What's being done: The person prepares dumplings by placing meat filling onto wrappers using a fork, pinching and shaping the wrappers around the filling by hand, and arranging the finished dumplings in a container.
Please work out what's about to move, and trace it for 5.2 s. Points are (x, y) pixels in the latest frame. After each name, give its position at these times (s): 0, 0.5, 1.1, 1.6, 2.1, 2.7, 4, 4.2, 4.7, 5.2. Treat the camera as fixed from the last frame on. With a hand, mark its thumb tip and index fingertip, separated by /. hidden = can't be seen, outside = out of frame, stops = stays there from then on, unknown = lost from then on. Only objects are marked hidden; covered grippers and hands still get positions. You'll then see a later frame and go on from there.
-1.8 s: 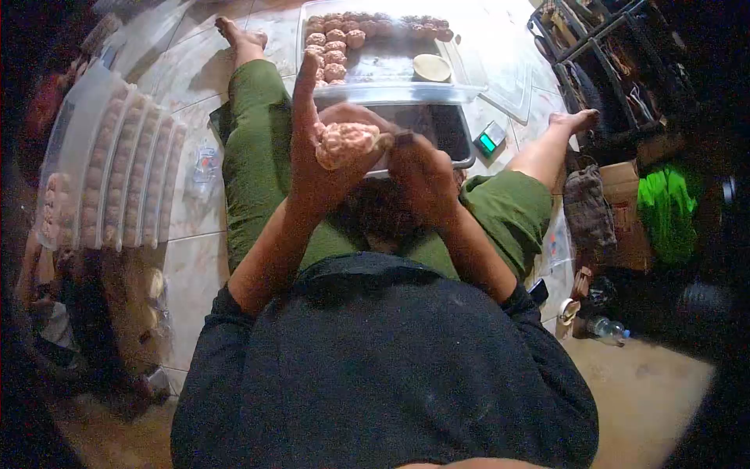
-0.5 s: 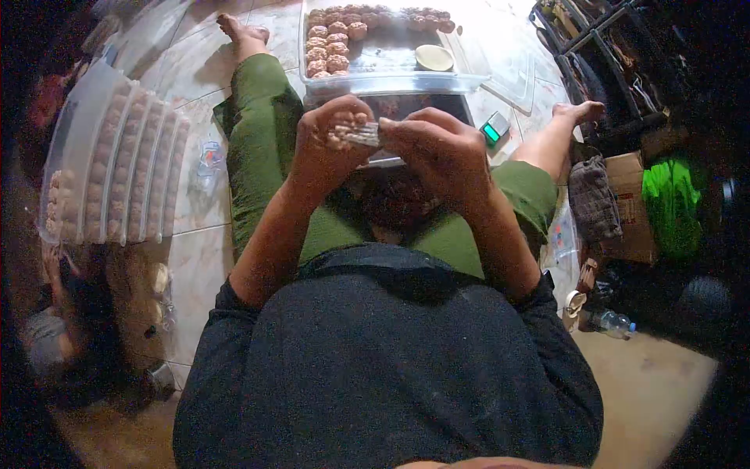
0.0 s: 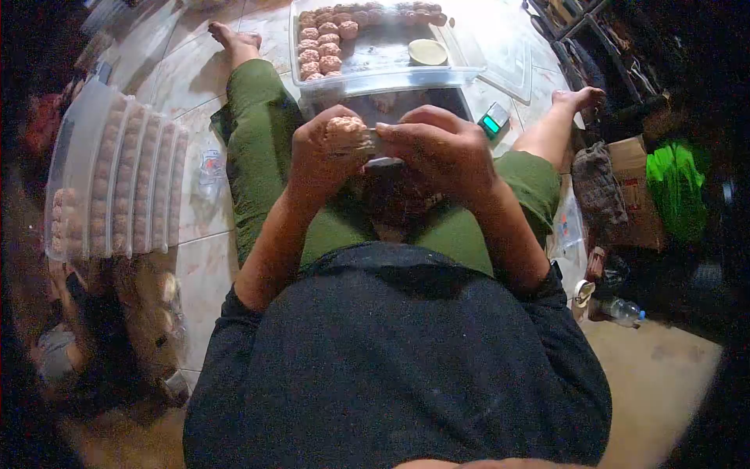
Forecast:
pink meat-filled dumpling: (345, 132) (348, 123) (337, 133) (340, 124) (339, 134) (329, 122) (336, 135) (326, 138) (333, 136) (325, 122)
metal fork: (368, 142) (412, 115) (361, 140) (406, 114) (359, 145) (401, 111) (365, 141) (358, 145) (356, 139) (404, 107)
left hand: (378, 140)/(361, 130) (380, 149)/(311, 76) (370, 144)/(356, 131) (375, 143)/(317, 75) (365, 136)/(358, 126) (365, 136)/(316, 80) (362, 147)/(334, 93) (357, 149)/(346, 131) (359, 143)/(343, 124) (365, 142)/(312, 86)
right hand: (403, 142)/(390, 124) (430, 128)/(422, 118) (395, 154)/(378, 133) (426, 131)/(414, 116) (392, 154)/(379, 137) (421, 128)/(410, 111) (390, 153)/(380, 139) (390, 147)/(377, 133) (393, 142)/(375, 131) (424, 121)/(419, 105)

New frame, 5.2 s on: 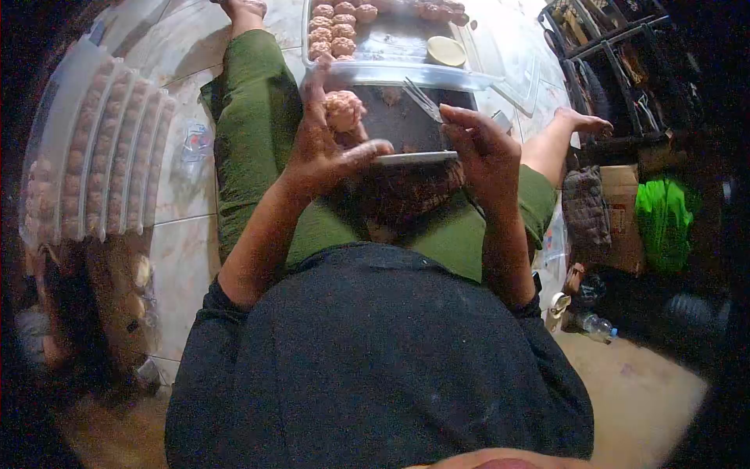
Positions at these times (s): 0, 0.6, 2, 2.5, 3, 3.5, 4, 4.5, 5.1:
pink meat-filled dumpling: (343, 111) (343, 128) (338, 138) (351, 128) (342, 128) (344, 131) (343, 116) (341, 130) (336, 134)
metal fork: (431, 109) (373, 136) (416, 118) (405, 127) (371, 143) (377, 137) (407, 122) (369, 138) (410, 115)
left hand: (385, 140)/(334, 69) (368, 144)/(367, 127) (375, 145)/(361, 134) (380, 146)/(320, 71) (376, 150)/(368, 124) (366, 137)/(358, 120) (374, 144)/(322, 66) (371, 142)/(361, 126) (370, 147)/(357, 117)
right hand: (450, 127)/(447, 110) (405, 149)/(394, 131) (433, 139)/(428, 119) (425, 149)/(414, 133) (405, 151)/(397, 137) (407, 144)/(400, 133) (426, 140)/(418, 126) (404, 151)/(393, 136) (433, 135)/(428, 120)

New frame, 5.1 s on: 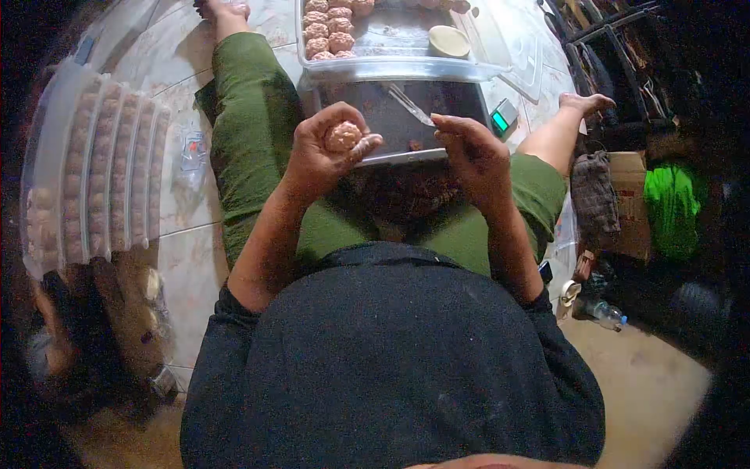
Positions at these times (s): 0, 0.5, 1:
metal fork: (420, 114) (372, 139) (371, 132)
left hand: (380, 150)/(364, 118) (371, 143)/(347, 82) (372, 143)/(361, 121)
right hand: (444, 134)/(439, 118) (400, 156)/(388, 140) (407, 141)/(395, 126)

